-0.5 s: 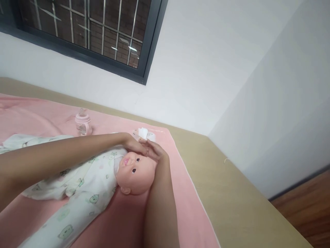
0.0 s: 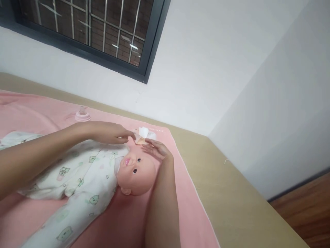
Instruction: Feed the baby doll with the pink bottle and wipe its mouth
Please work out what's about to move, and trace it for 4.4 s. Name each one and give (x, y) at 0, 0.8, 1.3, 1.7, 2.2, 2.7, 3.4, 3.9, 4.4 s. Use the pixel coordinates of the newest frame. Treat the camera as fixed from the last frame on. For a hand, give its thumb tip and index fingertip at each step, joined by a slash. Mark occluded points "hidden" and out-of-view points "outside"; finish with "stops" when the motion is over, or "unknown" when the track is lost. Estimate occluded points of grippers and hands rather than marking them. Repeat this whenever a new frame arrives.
white tissue: (144, 132) (145, 131) (123, 133) (113, 148) (116, 162) (117, 162) (119, 152) (122, 151) (123, 151)
left hand: (126, 143)/(135, 141) (113, 140)/(122, 128) (123, 137)/(131, 121) (121, 145)/(118, 147) (122, 162)/(122, 164) (121, 164)/(121, 165) (121, 157)/(125, 160) (123, 154)/(127, 157) (127, 154)/(129, 155)
right hand: (150, 142)/(147, 140) (154, 139)/(150, 136) (141, 137)/(132, 136) (141, 138)/(129, 131) (142, 144)/(136, 142) (141, 146)/(137, 146) (142, 145)/(138, 144) stops

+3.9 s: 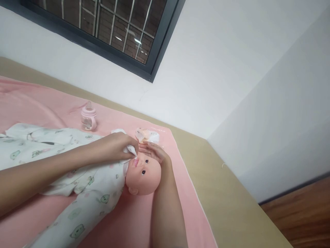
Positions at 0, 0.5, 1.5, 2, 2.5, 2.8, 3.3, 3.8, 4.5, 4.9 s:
white tissue: (130, 151) (132, 151) (133, 155) (129, 156) (129, 159) (129, 157) (132, 152) (134, 151) (133, 157) (133, 155)
left hand: (132, 154)/(135, 157) (136, 154)/(137, 156) (137, 157)/(138, 160) (133, 159)/(135, 163) (130, 161)/(130, 163) (130, 160)/(129, 162) (133, 154)/(133, 156) (136, 152)/(136, 153) (137, 161)/(136, 162) (139, 156)/(137, 158)

